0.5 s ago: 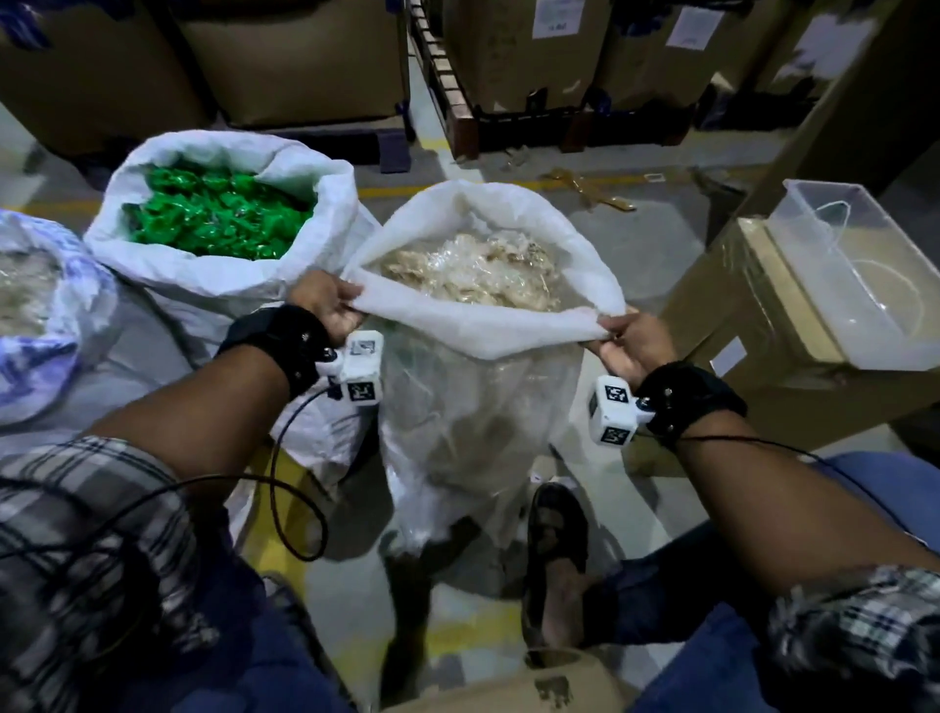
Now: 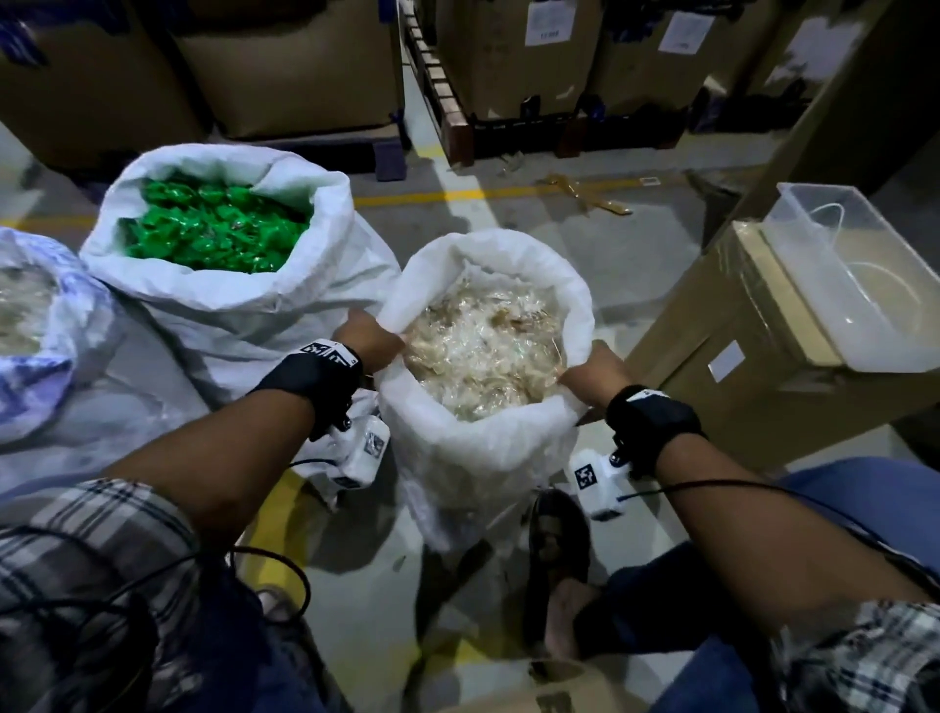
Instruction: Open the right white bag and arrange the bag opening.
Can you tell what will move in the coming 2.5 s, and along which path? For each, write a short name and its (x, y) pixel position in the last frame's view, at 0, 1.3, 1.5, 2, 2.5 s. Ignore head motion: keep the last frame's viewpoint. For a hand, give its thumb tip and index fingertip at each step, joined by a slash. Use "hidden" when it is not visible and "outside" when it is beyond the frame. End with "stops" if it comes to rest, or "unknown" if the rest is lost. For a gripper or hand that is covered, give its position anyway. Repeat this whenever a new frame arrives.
white bag of clear plastic pieces: (483, 375) (507, 273) (501, 280) (500, 277) (507, 282)
white sack of green plastic pieces: (242, 288) (262, 268) (258, 276) (261, 272) (238, 279)
left hand: (405, 344)/(374, 330) (352, 235)/(324, 207) (302, 289)/(280, 279) (342, 256)/(361, 243) (350, 263)/(312, 223)
right hand: (564, 372)/(578, 358) (475, 252)/(502, 224) (417, 297)/(435, 250) (442, 320)/(446, 267) (440, 301)/(452, 258)

